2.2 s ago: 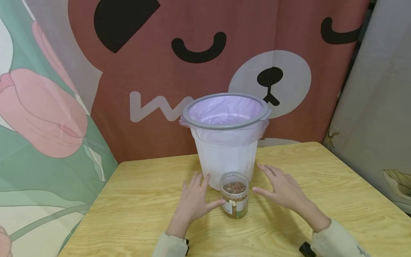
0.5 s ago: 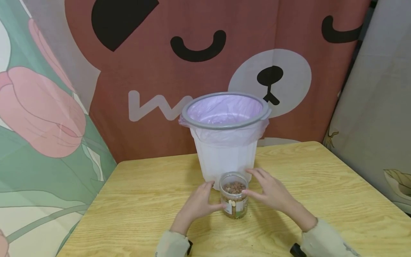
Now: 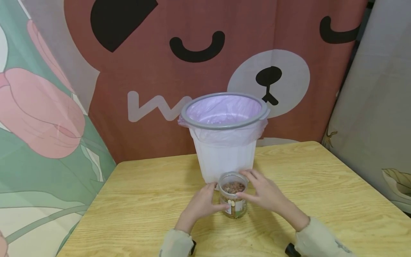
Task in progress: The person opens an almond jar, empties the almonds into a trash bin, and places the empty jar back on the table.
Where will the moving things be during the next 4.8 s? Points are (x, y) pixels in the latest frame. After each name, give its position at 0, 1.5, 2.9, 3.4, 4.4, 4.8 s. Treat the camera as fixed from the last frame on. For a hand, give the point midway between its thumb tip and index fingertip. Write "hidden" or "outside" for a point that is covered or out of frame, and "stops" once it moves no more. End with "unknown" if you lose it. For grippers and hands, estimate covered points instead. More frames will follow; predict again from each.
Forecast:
left hand: (225, 194) (233, 192) (236, 192) (237, 192) (240, 194) (240, 193)
right hand: (240, 183) (232, 186) (233, 187) (236, 185) stops

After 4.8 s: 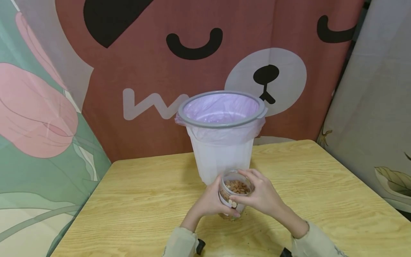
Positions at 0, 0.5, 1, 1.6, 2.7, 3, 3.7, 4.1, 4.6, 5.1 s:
clear plastic almond jar: (234, 196) (234, 197) (232, 199) (232, 200) (235, 201) (236, 201) (238, 198) (240, 195) (239, 199) (239, 204)
left hand: (238, 192) (240, 193) (237, 194) (241, 193) (242, 196) (242, 196) (244, 194) (240, 186) (248, 193) (249, 198)
right hand: (236, 185) (235, 187) (234, 188) (225, 184) (227, 188) (228, 189) (230, 186) (231, 182) (230, 187) (232, 192)

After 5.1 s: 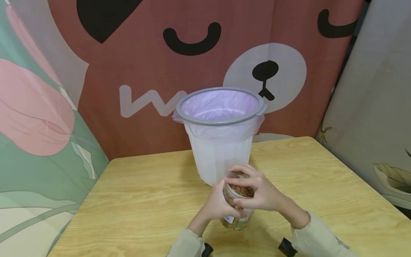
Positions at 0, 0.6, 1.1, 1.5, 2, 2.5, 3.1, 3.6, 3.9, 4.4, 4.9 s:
right hand: (230, 191) (229, 192) (232, 188) (235, 181) (234, 185) stops

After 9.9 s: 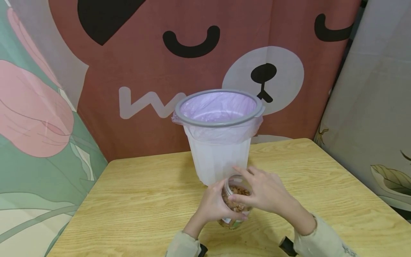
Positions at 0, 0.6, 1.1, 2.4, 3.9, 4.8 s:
right hand: (233, 183) (232, 187) (231, 189) (233, 191) (232, 191) (231, 188)

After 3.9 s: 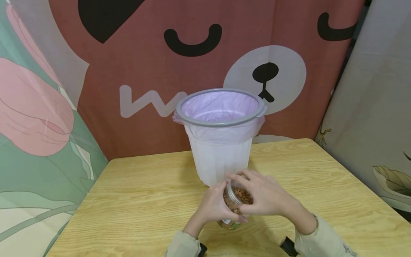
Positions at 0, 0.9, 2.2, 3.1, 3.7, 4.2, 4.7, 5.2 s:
clear plastic jar lid: (243, 191) (244, 192) (251, 189) (257, 189) (261, 189) (264, 191) (266, 194) (268, 196)
right hand: (233, 192) (232, 188) (240, 184) (248, 189) (254, 189) (258, 191) (261, 193) (264, 196)

